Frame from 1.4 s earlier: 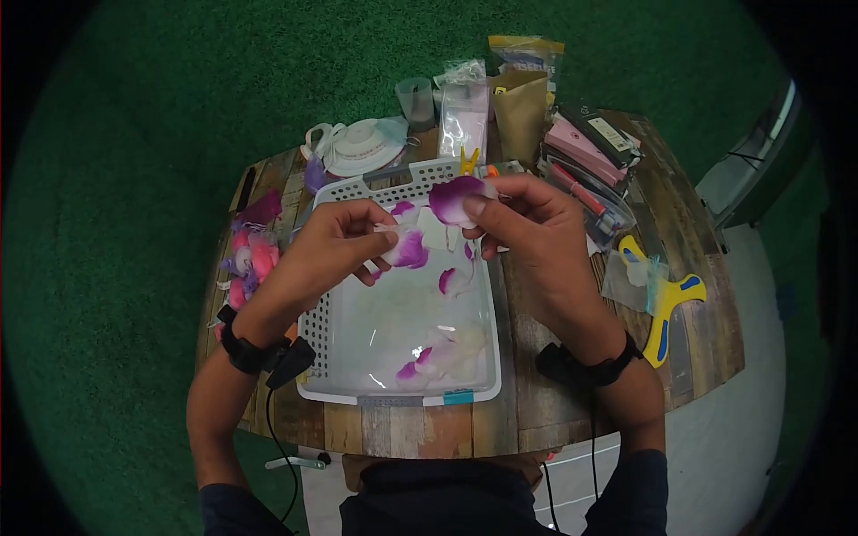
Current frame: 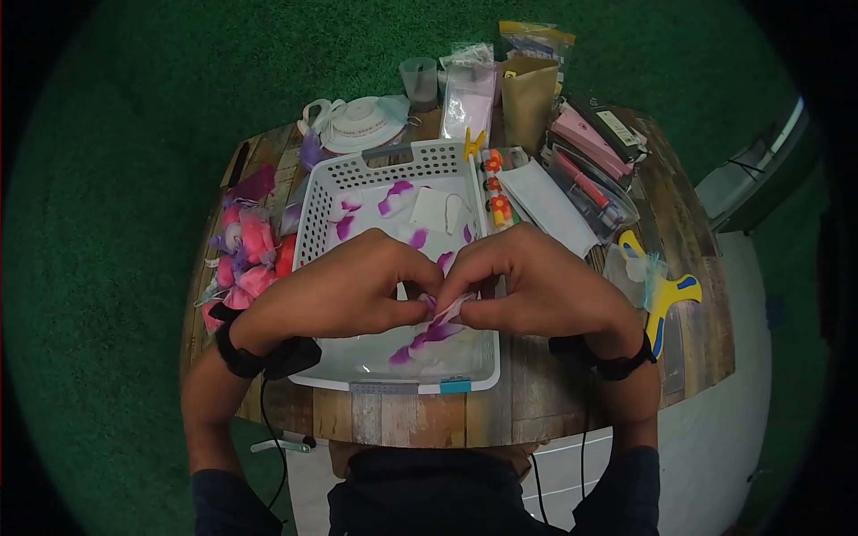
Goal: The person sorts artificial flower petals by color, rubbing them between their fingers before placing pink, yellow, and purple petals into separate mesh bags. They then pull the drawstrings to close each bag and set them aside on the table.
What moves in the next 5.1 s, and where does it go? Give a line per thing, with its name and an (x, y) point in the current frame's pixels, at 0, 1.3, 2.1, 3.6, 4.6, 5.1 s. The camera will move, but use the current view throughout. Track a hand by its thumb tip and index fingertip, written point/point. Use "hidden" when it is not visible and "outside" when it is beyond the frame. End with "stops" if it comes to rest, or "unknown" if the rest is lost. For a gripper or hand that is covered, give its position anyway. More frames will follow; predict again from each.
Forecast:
bunch of purple and white petals: (446, 312) (489, 198) (456, 220) (488, 155) (477, 158) (481, 153)
left hand: (423, 316)/(431, 301) (467, 235)/(475, 197) (442, 222)/(460, 202) (428, 210)/(430, 208) (460, 157)/(452, 164) (461, 153)/(450, 163)
right hand: (471, 317)/(449, 310) (501, 216)/(490, 209) (473, 230)/(469, 217) (513, 161)/(502, 149) (502, 166)/(487, 160) (506, 164)/(486, 162)

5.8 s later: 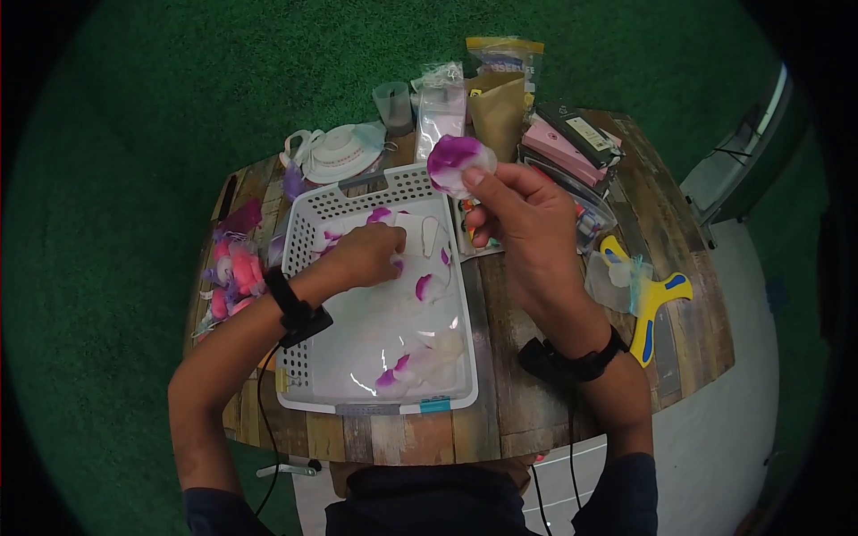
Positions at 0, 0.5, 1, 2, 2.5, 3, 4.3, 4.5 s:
bunch of purple and white petals: (460, 165) (455, 170) (438, 182) (437, 178) (435, 180) (432, 184) (432, 195) (414, 242)
purple and white petal: (398, 265) (406, 260) (434, 198) hidden hidden hidden hidden hidden
purple and white petal: (428, 287) (428, 287) (428, 287) (428, 287) (428, 287) (428, 287) (408, 260) (406, 256)
left hand: (397, 272)/(396, 253) (408, 268)/(393, 258) (430, 202)/(424, 193) (419, 181)/(425, 173) (426, 183)/(421, 166) (427, 187)/(421, 171) (421, 285)/(413, 249) (412, 257)/(404, 220)
right hand: (476, 173)/(471, 177) (470, 178)/(463, 182) (456, 193)/(445, 197) (457, 192)/(441, 196) (457, 195)/(436, 198) (435, 205)/(431, 195) (440, 210)/(440, 208) (420, 234)/(415, 227)

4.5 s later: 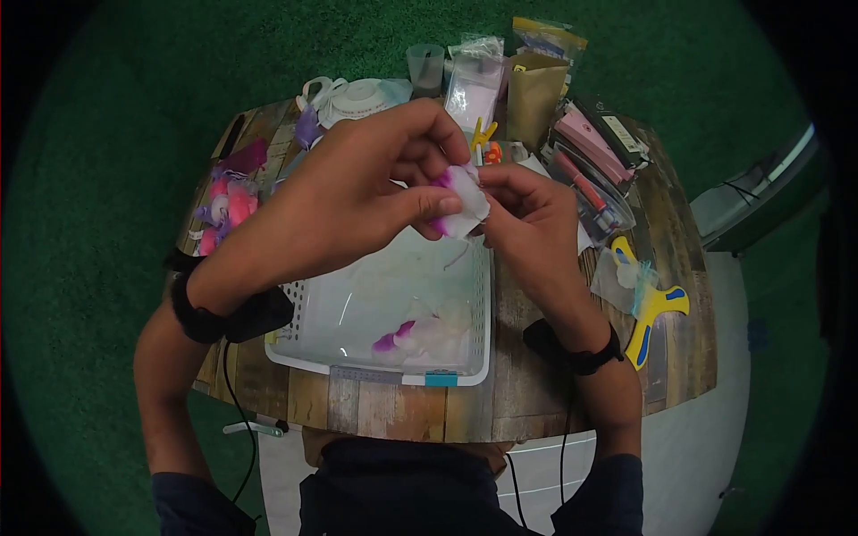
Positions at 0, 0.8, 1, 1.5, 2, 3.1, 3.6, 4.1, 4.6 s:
bunch of purple and white petals: (461, 196) (437, 208) (425, 219) (445, 207) (458, 179) (429, 235) (426, 217) (442, 176) (445, 185)
purple and white petal: (386, 343) (386, 343) (386, 343) (386, 343) (407, 332) (412, 172) (424, 175) hidden hidden
left hand: (463, 209)/(457, 169) (432, 205)/(430, 182) (427, 212)/(418, 198) (438, 199)/(430, 194) (397, 354)/(384, 335) (403, 184)/(413, 167) (386, 191)/(399, 171) (413, 238)/(438, 208) (428, 242)/(438, 161)
right hand: (465, 189)/(459, 182) (458, 208)/(451, 205) (438, 222)/(438, 222) (458, 203)/(454, 208) (474, 178)/(471, 181) (442, 229)/(447, 247) (444, 210)/(436, 226) (457, 197)/(439, 210) (461, 192)/(438, 202)

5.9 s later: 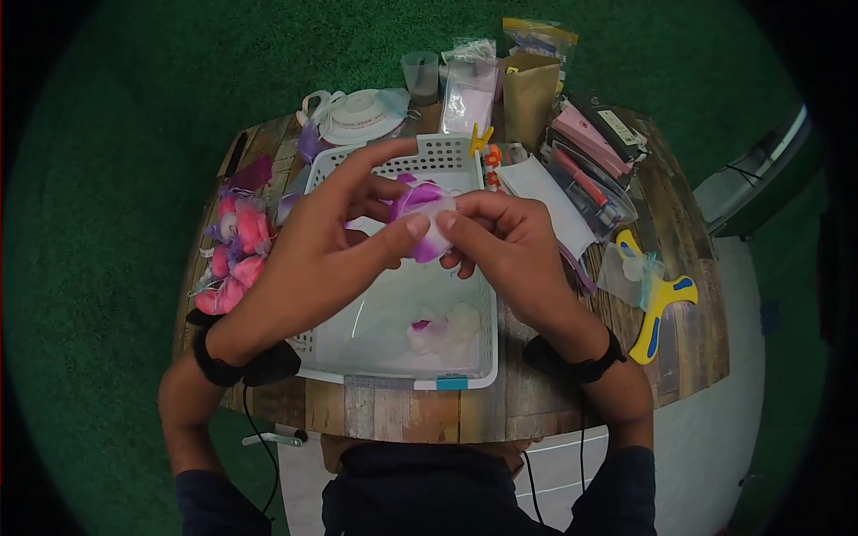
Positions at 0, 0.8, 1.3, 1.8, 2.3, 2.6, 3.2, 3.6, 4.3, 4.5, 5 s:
bunch of purple and white petals: (425, 218) (428, 230) (428, 214) (441, 184) (474, 181) (471, 164) (478, 176) (476, 187) (544, 131) (535, 136) (495, 165)
left hand: (418, 221)/(411, 162) (429, 214)/(422, 218) (421, 194)/(415, 208) (432, 164)/(423, 164) (458, 164)/(454, 163) (440, 146)/(437, 149) (496, 189)/(481, 167) (469, 190)/(462, 169) (354, 192)/(353, 180) (343, 218)/(347, 202) (350, 187)/(356, 182)
right hand: (446, 216)/(434, 225) (434, 228)/(435, 220) (453, 208)/(448, 203) (489, 184)/(488, 185) (515, 160)/(508, 154) (548, 157)/(534, 147) (512, 176)/(505, 168) (503, 173)/(509, 140) (569, 139)/(563, 137) (559, 144)/(555, 139) (517, 166)/(515, 169)

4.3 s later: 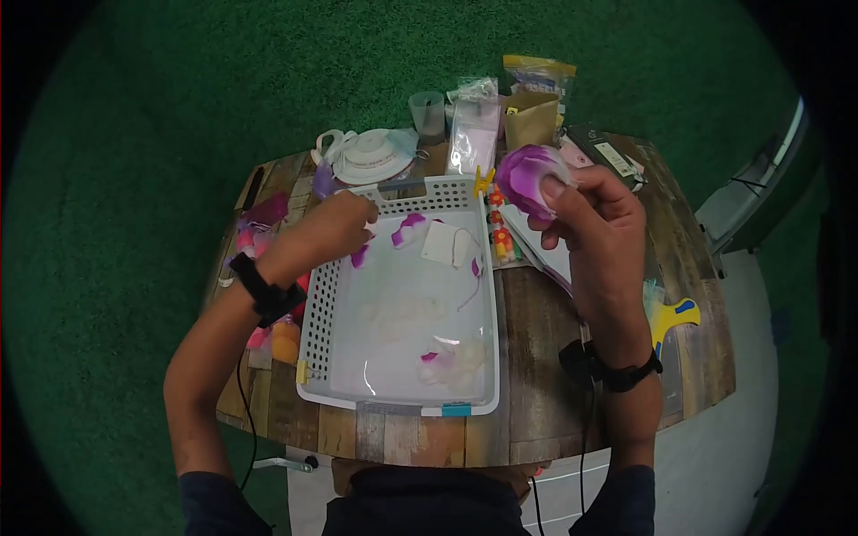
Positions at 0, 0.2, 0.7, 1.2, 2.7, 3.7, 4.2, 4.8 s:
bunch of purple and white petals: (531, 180) (523, 185) (489, 212) (444, 270) (293, 224) (292, 238) (289, 246) (277, 231)
purple and white petal: (413, 222) (413, 222) (413, 222) (413, 222) (404, 227) (333, 184) hidden hidden
left hand: (366, 232)/(366, 221) (356, 255)/(360, 240) (362, 227)/(368, 222) (346, 282)/(353, 268) (289, 220)/(295, 217) (284, 236)/(295, 231) (280, 241)/(293, 233) (263, 236)/(284, 231)
right hand: (553, 186)/(549, 183) (544, 191)/(542, 186) (507, 213)/(508, 215) (456, 264)/(459, 264) (402, 251)/(399, 233) (303, 202)/(305, 201) (319, 256)/(290, 236) (317, 261)/(287, 239)

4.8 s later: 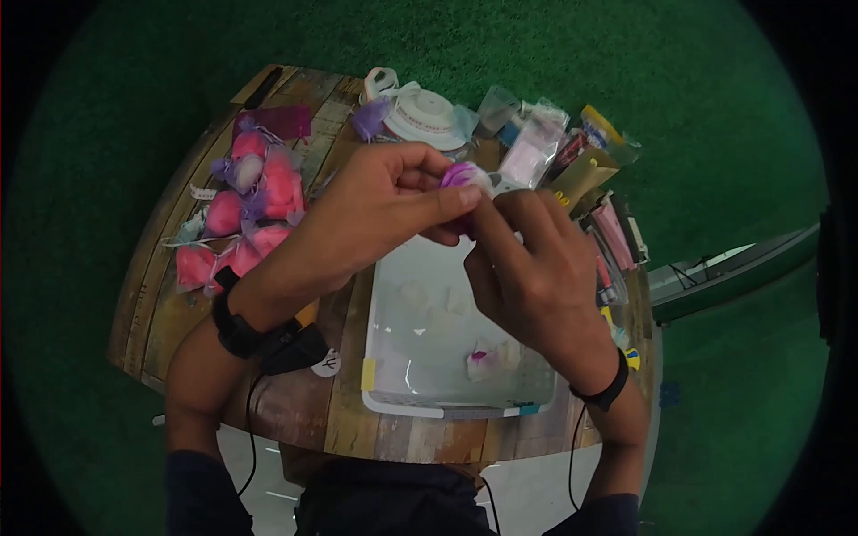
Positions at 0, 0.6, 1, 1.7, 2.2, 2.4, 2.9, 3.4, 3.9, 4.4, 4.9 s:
bunch of purple and white petals: (466, 185) (416, 116) (415, 118) (439, 188) (430, 184) (428, 186) (446, 208) (446, 197) (428, 169) (430, 157) (424, 144)
purple and white petal: (409, 208) (409, 208) (433, 202) (458, 180) (462, 160) (445, 193) hidden hidden hidden hidden hidden
purple and white petal: (401, 229) (401, 229) (401, 229) (401, 229) (401, 229) (401, 229) (401, 229) (401, 229) (401, 229) (401, 229) (413, 191)
left hand: (475, 189)/(474, 190) (405, 105)/(411, 108) (404, 109)/(413, 109) (437, 181)/(438, 181) (433, 175)/(433, 176) (434, 177)/(435, 178) (448, 199)/(451, 198) (452, 196)/(456, 192) (420, 162)/(426, 162) (419, 147)/(429, 144) (411, 136)/(419, 131)
right hand: (495, 245)/(485, 206) (426, 200)/(409, 192) (438, 204)/(441, 202) (481, 158)/(470, 171) (464, 168)/(459, 175) (457, 191)/(457, 180) (455, 206)/(458, 195) (456, 201)/(461, 204) (436, 171)/(447, 180) (397, 195)/(397, 174) (411, 176)/(411, 163)

